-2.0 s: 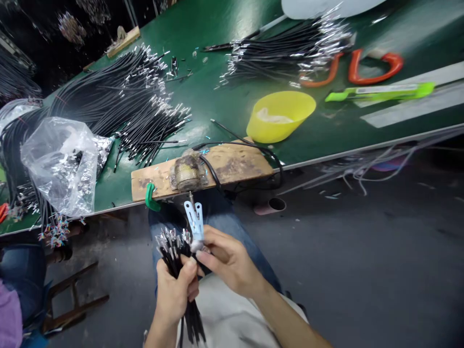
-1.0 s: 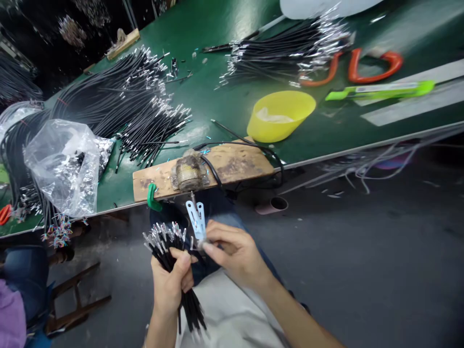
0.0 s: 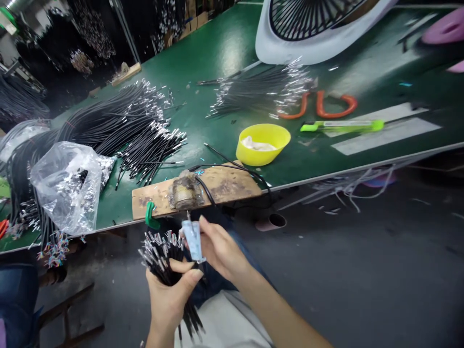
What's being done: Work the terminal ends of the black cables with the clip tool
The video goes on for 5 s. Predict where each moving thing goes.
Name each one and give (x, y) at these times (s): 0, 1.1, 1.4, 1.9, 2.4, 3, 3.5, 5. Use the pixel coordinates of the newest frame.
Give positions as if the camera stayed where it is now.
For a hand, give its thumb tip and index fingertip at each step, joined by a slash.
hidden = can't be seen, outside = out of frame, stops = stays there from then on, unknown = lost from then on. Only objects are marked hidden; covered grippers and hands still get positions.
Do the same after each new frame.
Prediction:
bundle of short black cables: (170, 274) (180, 298) (182, 296) (177, 294) (175, 294) (173, 291) (171, 282) (181, 297)
small grayish-white wad: hidden (192, 267) (196, 266) (197, 267) (197, 265) (189, 249) (181, 234) (197, 268)
left hand: (197, 266)/(194, 268) (187, 277)/(195, 291) (192, 277)/(200, 293) (194, 279)/(198, 285) (187, 275)/(191, 286) (196, 284)/(194, 285) (194, 268)/(194, 268) (192, 276)/(199, 296)
right hand: (198, 217)/(185, 236) (196, 263)/(195, 281) (196, 266)/(200, 276) (197, 267)/(194, 273) (200, 263)/(200, 272) (197, 235)/(198, 246) (194, 221)/(182, 242) (198, 273)/(196, 275)

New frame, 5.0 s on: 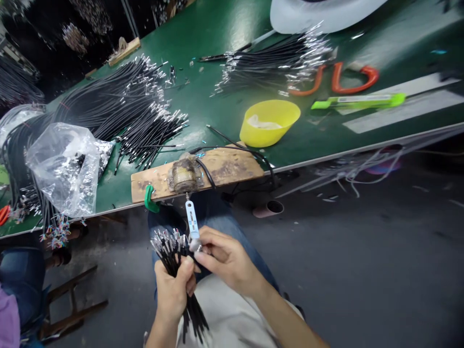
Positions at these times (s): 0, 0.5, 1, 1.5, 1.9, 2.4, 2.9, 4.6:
bundle of short black cables: (178, 274) (181, 273) (164, 271) (170, 259) (171, 272) (171, 275) (177, 278) (163, 261)
small grayish-white wad: (194, 246) (200, 248) (184, 214) (180, 209) (213, 231) (189, 249) (196, 247) (186, 228)
left hand: (189, 255)/(196, 273) (194, 256)/(200, 265) (190, 264)/(184, 262) (194, 251)/(191, 252) (191, 258)/(194, 250) (191, 261)/(190, 265) (185, 255)/(196, 277) (184, 252)/(184, 258)
right hand: (195, 251)/(193, 253) (200, 249)/(199, 259) (189, 207)/(189, 221) (202, 199)/(187, 215) (208, 233)/(210, 241) (191, 248)/(189, 263) (195, 243)/(191, 251) (201, 238)/(184, 232)

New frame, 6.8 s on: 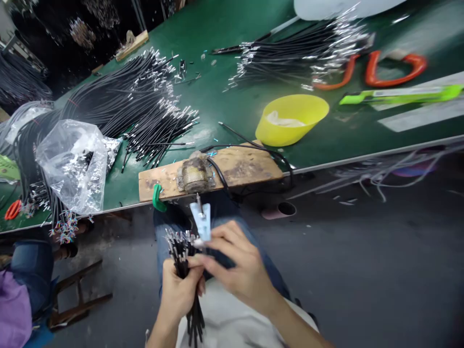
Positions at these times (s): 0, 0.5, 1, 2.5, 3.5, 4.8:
bundle of short black cables: (186, 273) (188, 274) (187, 269) (178, 260) (191, 274) (180, 271)
small grayish-white wad: (198, 243) (198, 245) (205, 245) (192, 211) (199, 252) (205, 248)
left hand: (205, 258)/(212, 269) (194, 251)/(201, 268) (197, 250)/(204, 269) (204, 252)/(196, 253) (210, 262)/(212, 276) (195, 253)/(194, 263)
right hand: (200, 247)/(200, 252) (204, 246)/(198, 257) (201, 246)/(205, 256) (203, 201)/(191, 215) (200, 251)/(202, 266) (210, 252)/(202, 256)

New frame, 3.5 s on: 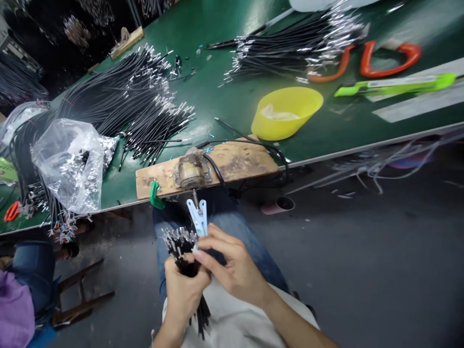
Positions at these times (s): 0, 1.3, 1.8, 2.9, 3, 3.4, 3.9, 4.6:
bundle of short black cables: (188, 270) (178, 268) (179, 268) (164, 255) (167, 250) (170, 252) (183, 266) (185, 269)
small grayish-white wad: (196, 248) (201, 243) (204, 239) (185, 205) (184, 203) (186, 224) (188, 248) (193, 237)
left hand: (207, 258)/(209, 272) (192, 249)/(192, 259) (193, 251)/(198, 263) (195, 253)/(195, 250) (195, 248)/(197, 247) (196, 252)/(196, 251) (201, 256)/(206, 264) (189, 247)/(195, 267)
right hand: (196, 247)/(198, 261) (207, 248)/(198, 252) (204, 237)/(204, 246) (203, 195)/(183, 206) (203, 195)/(185, 209) (214, 199)/(198, 210) (189, 250)/(190, 259) (197, 243)/(191, 246)

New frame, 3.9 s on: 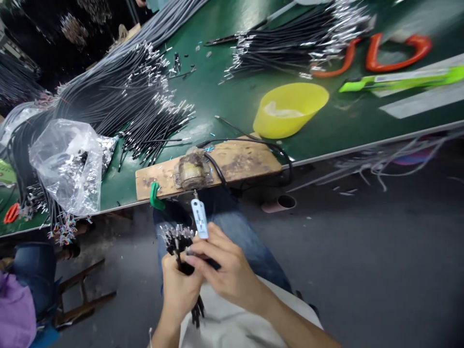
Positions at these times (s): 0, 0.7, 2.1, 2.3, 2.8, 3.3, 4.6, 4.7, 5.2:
bundle of short black cables: (186, 268) (187, 271) (180, 256) (180, 261) (189, 270) (187, 272) (176, 259) (176, 257) (180, 269)
small grayish-white wad: (190, 249) (196, 238) (187, 209) (187, 221) (189, 250) (198, 244) (189, 210) (186, 211) (207, 250)
left hand: (204, 258)/(209, 266) (192, 249)/(198, 269) (204, 244)/(203, 246) (205, 252)/(204, 254) (207, 262)/(213, 267) (193, 252)/(201, 266) (198, 246)/(195, 245) (205, 247)/(198, 246) (210, 267)/(207, 269)
right hand: (192, 252)/(193, 262) (199, 245)/(193, 247) (207, 192)/(191, 213) (221, 195)/(204, 209) (192, 252)/(196, 263) (203, 241)/(200, 256) (198, 198)/(189, 217) (202, 195)/(188, 216) (209, 253)/(209, 257)

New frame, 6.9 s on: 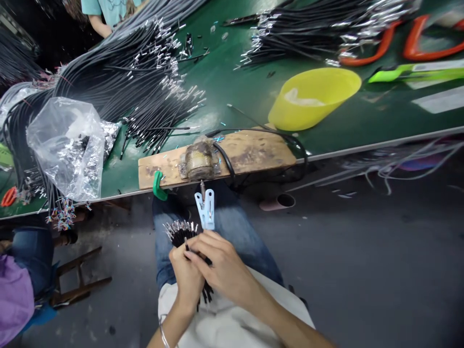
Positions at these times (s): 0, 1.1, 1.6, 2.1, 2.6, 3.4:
bundle of short black cables: (190, 255) (191, 261) (189, 261) (180, 258) (179, 246) (184, 257)
small grayish-white wad: hidden (209, 236) (209, 234) (199, 216) (189, 196) (203, 236)
left hand: (200, 245)/(212, 247) (199, 241)/(206, 257) (206, 244)/(210, 256) (206, 254)/(204, 254) (206, 241)/(206, 239) (203, 249)/(207, 251)
right hand: (189, 243)/(189, 255) (209, 232)/(202, 238) (210, 234)/(211, 246) (211, 206)/(210, 219) (215, 184)/(194, 205) (202, 234)/(204, 250)

